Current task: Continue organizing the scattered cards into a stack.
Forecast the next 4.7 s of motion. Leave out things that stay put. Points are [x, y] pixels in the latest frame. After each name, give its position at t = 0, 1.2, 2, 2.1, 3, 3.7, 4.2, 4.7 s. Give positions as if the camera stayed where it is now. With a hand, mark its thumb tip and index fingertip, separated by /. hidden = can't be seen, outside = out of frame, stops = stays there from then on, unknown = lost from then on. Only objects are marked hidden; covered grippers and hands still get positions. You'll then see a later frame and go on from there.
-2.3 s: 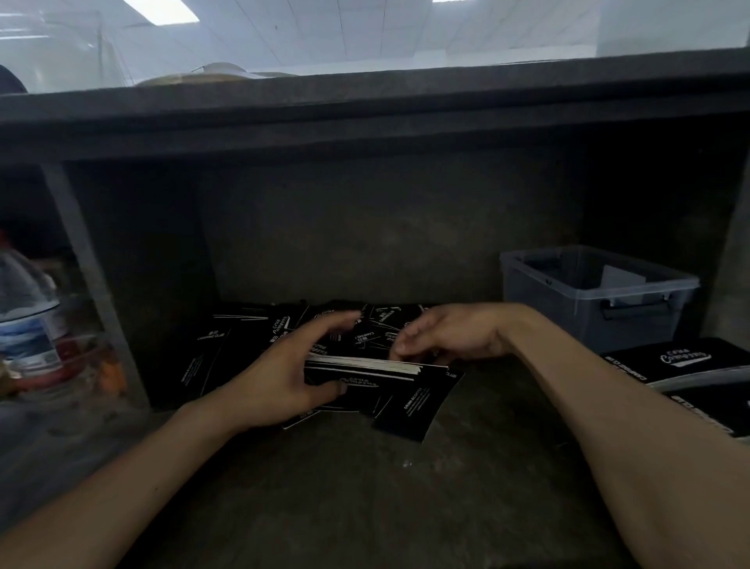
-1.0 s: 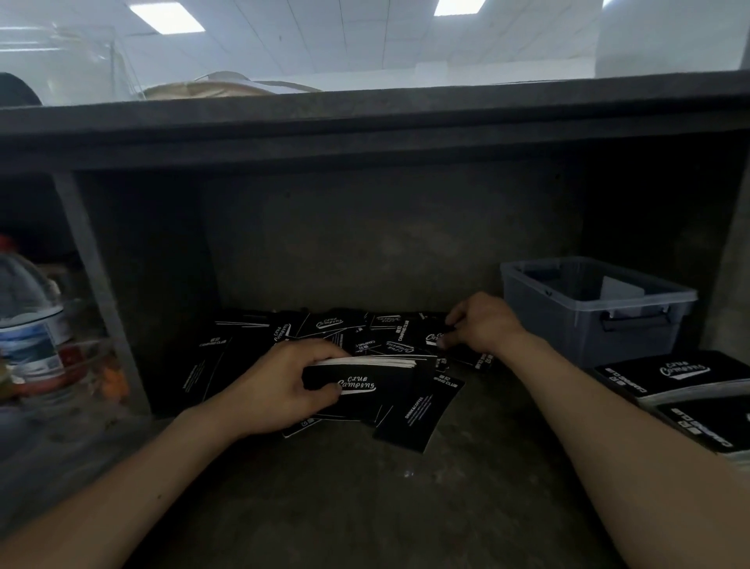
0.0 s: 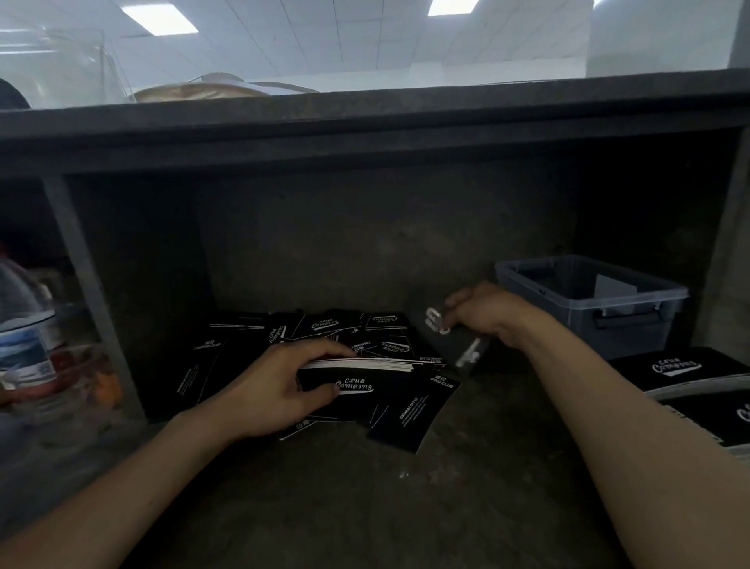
stack of black cards: [354, 386] [343, 376] [229, 404] [248, 400] [319, 389] [353, 388] stops
left hand: [342, 386]/[358, 356] [330, 379]/[336, 356] [195, 416]/[213, 397] [214, 411]/[228, 391] [297, 391]/[304, 388] [332, 404]/[329, 327] [322, 402]/[326, 386] [333, 385]/[336, 372]
right hand: [439, 329]/[435, 317] [357, 309]/[337, 348] [302, 371]/[308, 348] [332, 373]/[334, 350] [404, 347]/[423, 337] [380, 361]/[368, 348] [404, 349]/[376, 348] [420, 373]/[416, 340]

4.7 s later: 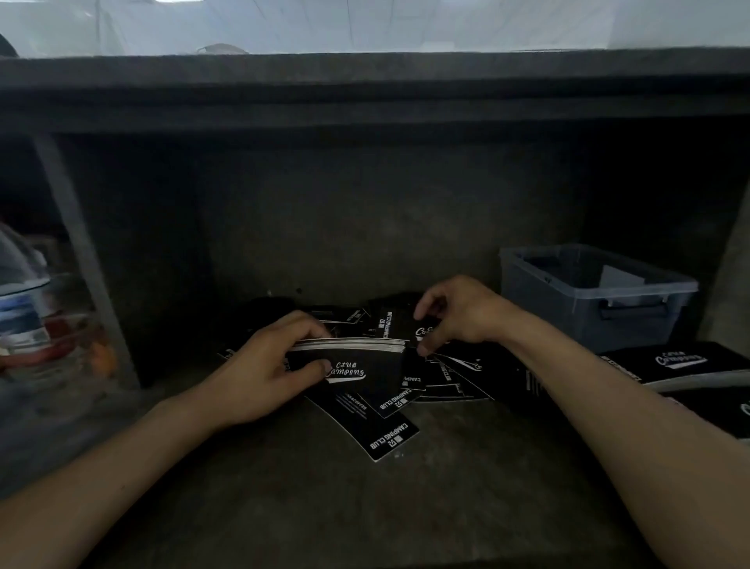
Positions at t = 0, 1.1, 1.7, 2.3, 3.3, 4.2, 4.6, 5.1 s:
black Camping Club card: hidden hidden hidden hidden hidden [405, 293] [400, 339] hidden
left hand: [331, 363]/[334, 350] [335, 379]/[341, 341] [335, 377]/[338, 341] [337, 377]/[337, 355] [340, 377]/[345, 346] [333, 378]/[340, 337] [334, 373]/[352, 329] [338, 377]/[334, 346]
right hand: [418, 356]/[416, 323] [453, 332]/[449, 318] [414, 319]/[387, 308] [428, 348]/[431, 315] [417, 361]/[452, 336] [423, 276]/[426, 267] [453, 311]/[421, 318] [434, 347]/[455, 323]

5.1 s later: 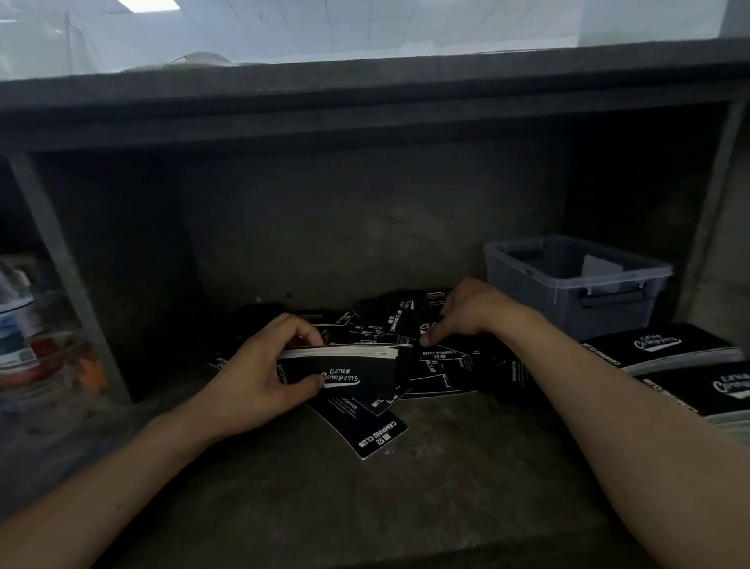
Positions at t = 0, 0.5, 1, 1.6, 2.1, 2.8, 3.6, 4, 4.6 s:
black Camping Club card: hidden hidden [437, 337] [406, 287] [411, 334] hidden hidden hidden hidden
left hand: [327, 380]/[322, 349] [325, 379]/[335, 338] [328, 379]/[329, 347] [324, 381]/[325, 349] [327, 380]/[329, 349] [327, 380]/[330, 356] [324, 382]/[327, 323] [329, 380]/[332, 352] [327, 379]/[337, 336]
right hand: [422, 344]/[443, 320] [395, 296]/[398, 307] [414, 325]/[438, 312] [428, 271]/[430, 283] [416, 322]/[413, 313] [420, 341]/[405, 329] [411, 321]/[400, 314] [433, 330]/[415, 316] [399, 304]/[382, 309]

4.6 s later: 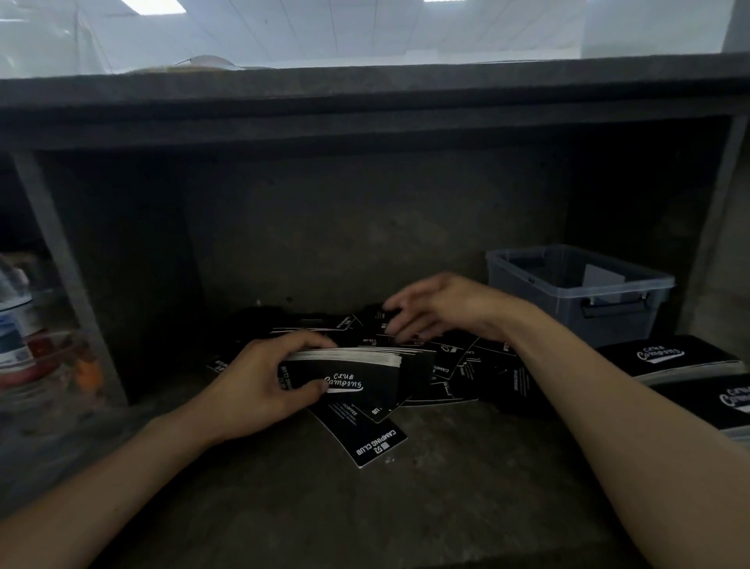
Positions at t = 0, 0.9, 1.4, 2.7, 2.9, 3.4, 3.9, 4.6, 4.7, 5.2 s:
black Camping Club card: hidden hidden hidden hidden hidden [435, 297] [408, 358] hidden hidden hidden
right hand: [402, 310]/[384, 315] [470, 354]/[429, 330] [404, 336]/[379, 340] [439, 314]/[436, 306] [458, 351]/[457, 320] [440, 259]/[453, 239] [413, 347]/[405, 341] [428, 276]/[431, 247] [421, 292]/[406, 267] [466, 327]/[470, 330]

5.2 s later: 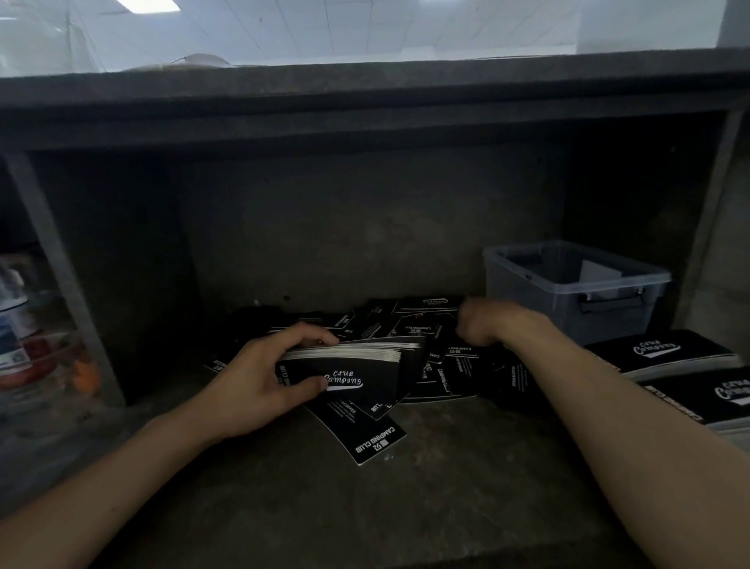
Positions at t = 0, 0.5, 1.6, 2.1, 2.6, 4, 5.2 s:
left hand: [328, 379]/[337, 338] [326, 380]/[337, 341] [326, 384]/[334, 335] [325, 383]/[336, 346] [325, 383]/[334, 348] [324, 385]/[322, 305] [326, 381]/[335, 341]
right hand: [464, 324]/[468, 327] [459, 342]/[421, 325] [414, 289]/[400, 290] [432, 326]/[442, 328] [445, 320]/[453, 315] [414, 317]/[406, 307] [433, 289]/[438, 273]

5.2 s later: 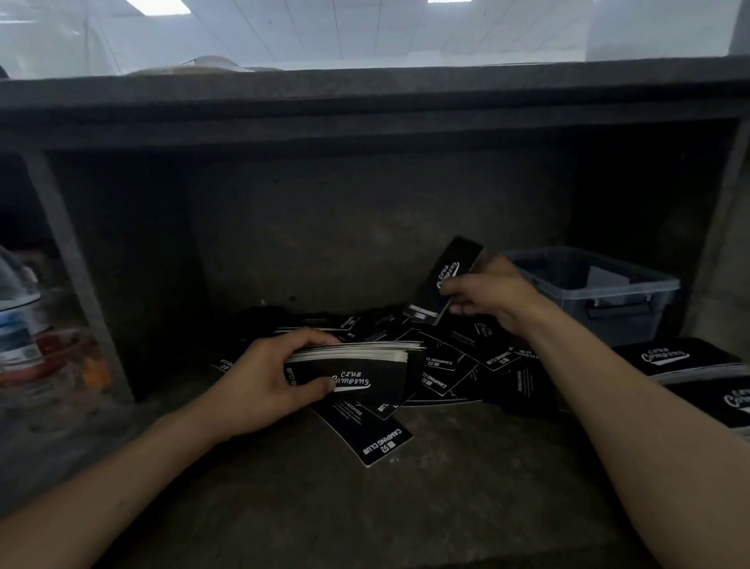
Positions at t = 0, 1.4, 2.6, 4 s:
stack of black cards: [347, 373] [348, 372] [348, 371] [367, 367]
right hand: [440, 293]/[445, 276] [435, 332]/[455, 319] [444, 253]/[459, 262] [393, 368]/[403, 319]

